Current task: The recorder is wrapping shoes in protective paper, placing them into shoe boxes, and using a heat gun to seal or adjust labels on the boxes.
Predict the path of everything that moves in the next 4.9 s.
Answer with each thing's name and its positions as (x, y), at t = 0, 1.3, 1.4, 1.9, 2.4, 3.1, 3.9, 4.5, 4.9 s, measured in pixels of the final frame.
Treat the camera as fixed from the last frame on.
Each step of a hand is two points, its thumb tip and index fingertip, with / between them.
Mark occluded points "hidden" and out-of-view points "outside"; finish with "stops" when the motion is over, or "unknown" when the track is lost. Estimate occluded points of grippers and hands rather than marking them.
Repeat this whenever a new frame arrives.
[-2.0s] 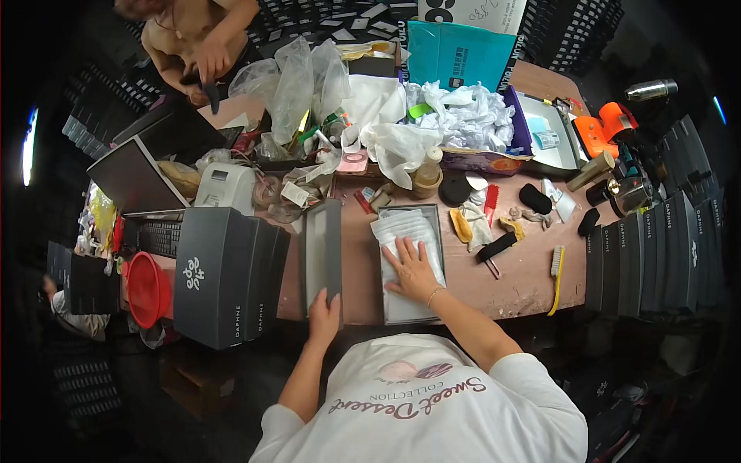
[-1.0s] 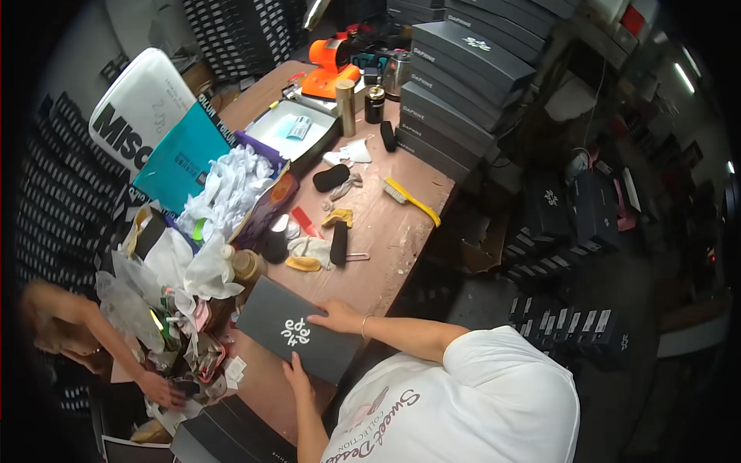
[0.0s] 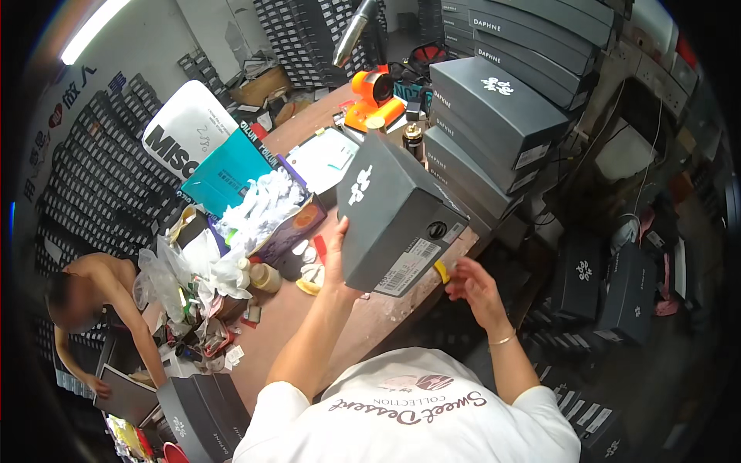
dark gray shoe box lid: (376, 203) (491, 75) stops
gray shoe box base: (415, 249) (228, 226) stops
dark gray shoe box lid: (185, 422) hidden hidden (189, 430) (271, 356) (186, 382) stops
gray shoe box base: hidden hidden hidden (226, 416) (236, 389) (257, 337) stops
black high-heeled shoe: hidden hidden hidden hidden hidden (315, 332) (323, 340) (296, 378) (273, 371)
long white tissue sheet: hidden hidden hidden hidden hidden hidden (210, 364) (201, 342) (201, 342)
translucent white shoe bag: hidden hidden hidden hidden hidden (258, 336) (256, 333) (200, 356) (190, 387)
left hand: (345, 217)/(370, 212) (160, 351)/(152, 343) (165, 389)/(161, 382) (190, 425)/(199, 430) (291, 357)/(299, 357) (282, 368)/(262, 348) (207, 396)/(199, 391) (238, 359)/(234, 354) (228, 368)/(218, 352)
right hand: (468, 280)/(457, 260) (351, 337)/(346, 334) (326, 360)/(324, 356) (295, 395)/(294, 385) (324, 336)/(337, 331) (320, 340)/(303, 320) (307, 321)/(304, 311) (288, 374)/(286, 355) (296, 360)/(283, 358)

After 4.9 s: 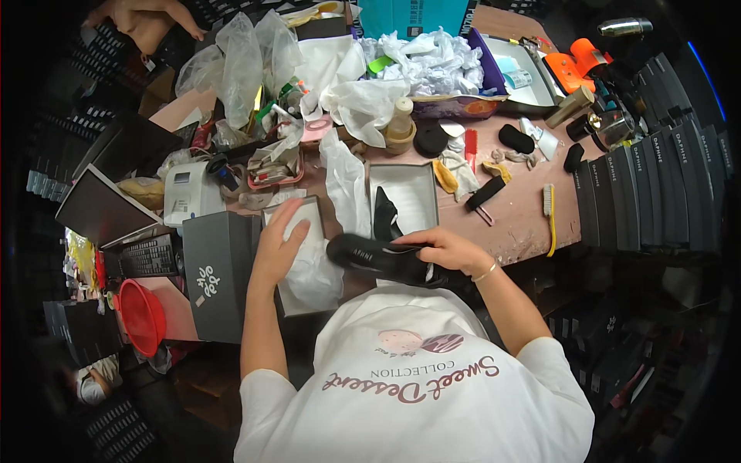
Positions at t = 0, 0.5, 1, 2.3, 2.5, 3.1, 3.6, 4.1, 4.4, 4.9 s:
black high-heeled shoe: (380, 258) (374, 250) (376, 251) (342, 244) (314, 250) (346, 242) (338, 228) (338, 228) (341, 241) (343, 229)
long white tissue sheet: (346, 185) (346, 185) (346, 185) (346, 185) (358, 235) (335, 199) stops
crumpled white paper wad: hidden hidden (415, 222) (424, 225) (369, 204) (379, 217) (372, 245) (392, 251) (397, 231) (405, 201)
black polishing sponge: (485, 193) (485, 193) (485, 193) (485, 193) (485, 193) (485, 193) (485, 193) (485, 193) (487, 195) (447, 204)
left hand: (310, 227)/(298, 196) (360, 213)/(396, 230) (352, 221)/(387, 233) (316, 224)/(363, 231) (278, 231)/(328, 222) (354, 230)/(334, 210) (366, 243)/(371, 232) (361, 256)/(350, 230) (339, 235)/(320, 229) (340, 253)/(337, 243)
right hand: (422, 259)/(396, 246) (390, 226)/(396, 217) (426, 216)/(421, 215) (422, 207)/(416, 213) (366, 195)/(368, 203) (375, 202)/(380, 209) (376, 230)/(375, 231) (400, 257)/(402, 237) (486, 186)/(498, 186) (446, 201)/(449, 184)

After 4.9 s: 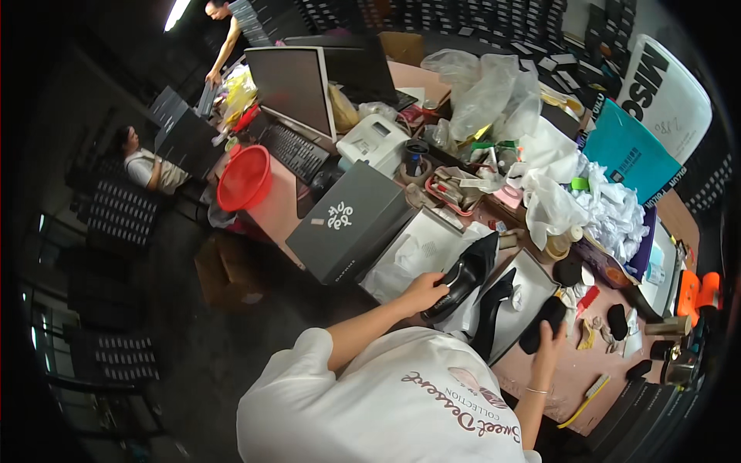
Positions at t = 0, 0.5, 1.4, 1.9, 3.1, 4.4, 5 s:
black high-heeled shoe: (463, 278) (469, 299) (483, 307) (486, 277) (429, 293) (428, 265) (465, 294)
black polishing sponge: (542, 325) (492, 304) (493, 319) (494, 328) (510, 320) (555, 324) (577, 338)
left hand: (446, 291)/(449, 283) (462, 244)/(483, 253) (478, 263)/(503, 289) (465, 241)/(507, 265) (444, 271)/(460, 276) (450, 262)/(462, 273) (448, 262)/(469, 283)
right hand: (544, 323)/(554, 313) (481, 307)/(492, 292) (458, 381)/(459, 379) (488, 328)/(500, 307) (509, 325)/(516, 307) (541, 332)/(563, 316) (469, 320)/(478, 296)

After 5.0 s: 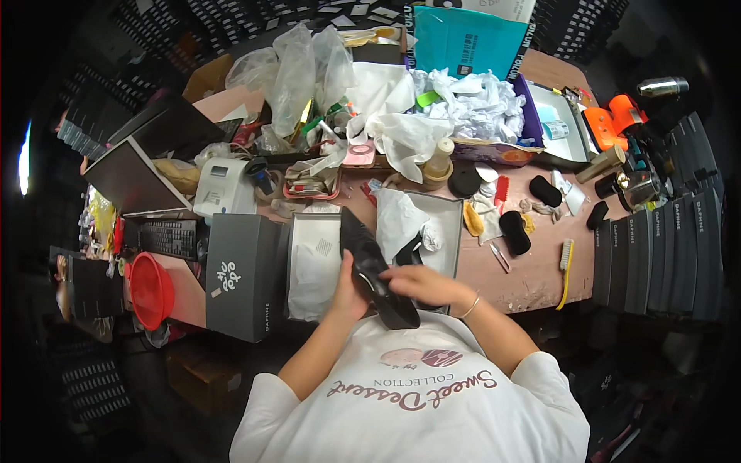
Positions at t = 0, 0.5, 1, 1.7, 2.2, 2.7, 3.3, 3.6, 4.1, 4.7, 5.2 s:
black high-heeled shoe: (375, 269) (379, 269) (386, 267) (391, 269) (364, 223) stops
black high-heeled shoe: (410, 255) (410, 255) (410, 255) (410, 255) (408, 244) (407, 276) (412, 289) (406, 283) (380, 243) (340, 265) (342, 295)
crumpled white paper wad: (432, 236) (414, 258) (379, 248) (390, 242) (364, 212) stops
black polishing sponge: (514, 233) (514, 233) (514, 233) (514, 233) (514, 233) (514, 233) (514, 233) (514, 233) (519, 223) (470, 258) (395, 307)
left hand: (338, 253)/(373, 256) (349, 244)/(391, 251) (377, 252)/(385, 246) (386, 263)/(400, 259) (383, 252)/(403, 257) (380, 250)/(414, 262) (400, 288)/(419, 291) (421, 287)/(429, 284) (387, 242)/(407, 252) (346, 238)/(366, 240) (357, 247)/(373, 247)
right hand: (393, 290)/(389, 262) (419, 260)/(413, 243) (388, 262)/(387, 242) (391, 252)/(404, 219) (404, 293)/(408, 264) (403, 246)/(421, 206) (401, 282)/(403, 240) (432, 275)/(440, 237) (511, 240)/(521, 220) (471, 268)/(466, 245) (405, 309)/(391, 296)

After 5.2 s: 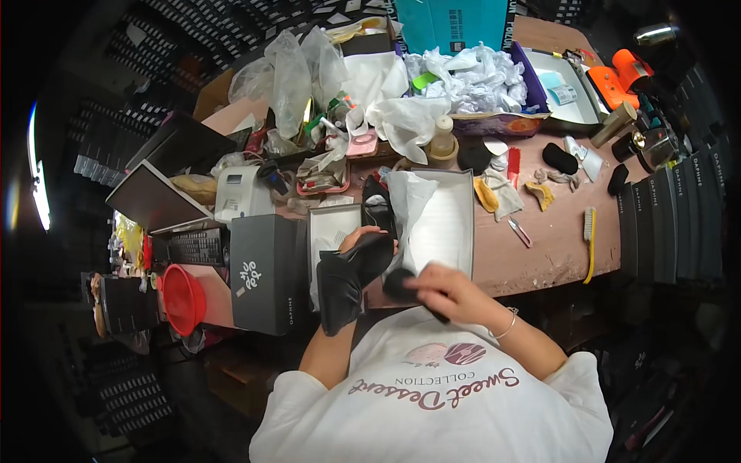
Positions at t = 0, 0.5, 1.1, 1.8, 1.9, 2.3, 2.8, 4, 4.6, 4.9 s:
black high-heeled shoe: (350, 280) (367, 302) (344, 265) (379, 270) (382, 278) (368, 266) (361, 302) (360, 332) (345, 288) (342, 268)
black polishing sponge: (408, 289) (423, 277) (441, 261) (406, 266) (405, 266) (402, 266) (407, 308) (405, 314) (436, 305) (434, 281)
left hand: (367, 234)/(385, 233) (364, 232)/(381, 232) (367, 239)/(386, 241) (381, 259)/(392, 255) (382, 257)/(393, 254) (367, 249)/(381, 248) (388, 262)/(384, 249) (356, 264)/(376, 259) (356, 260)/(378, 262) (359, 267)/(381, 264)
right hand: (416, 290)/(402, 278) (404, 288)/(397, 280) (447, 272)/(443, 247) (409, 297)/(413, 294) (416, 296)/(414, 297) (425, 288)/(411, 269) (403, 298)/(390, 289) (403, 307)/(395, 294) (439, 302)/(430, 294) (440, 294)/(432, 278)

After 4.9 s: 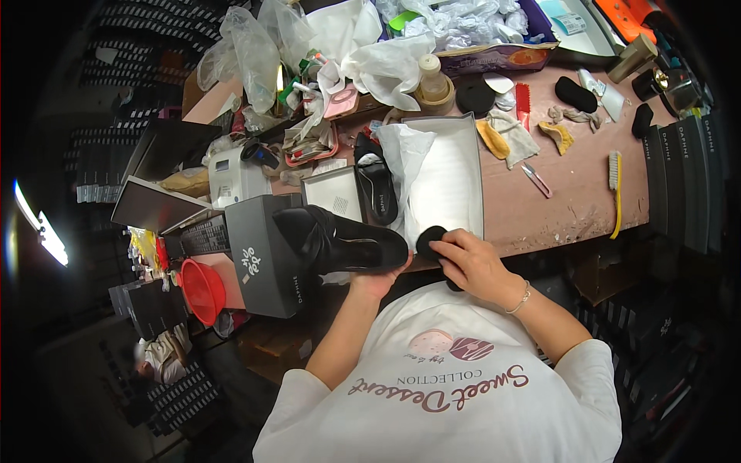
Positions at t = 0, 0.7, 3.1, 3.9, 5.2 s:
black high-heeled shoe: (374, 179) (374, 179) (351, 262) (356, 293) (428, 187)
black high-heeled shoe: (339, 241) (340, 288) (338, 188) stops
black polishing sponge: (438, 250) (444, 306) (404, 268) (393, 244) (437, 230)
left hand: (358, 237)/(381, 231) (365, 232)/(383, 227) (371, 239)/(386, 236) (369, 233)/(376, 218) (375, 212)/(383, 203)
right hand: (445, 264)/(434, 247) (439, 288)/(420, 289) (423, 274)/(405, 266) (414, 270)/(396, 253) (422, 239)/(427, 212)

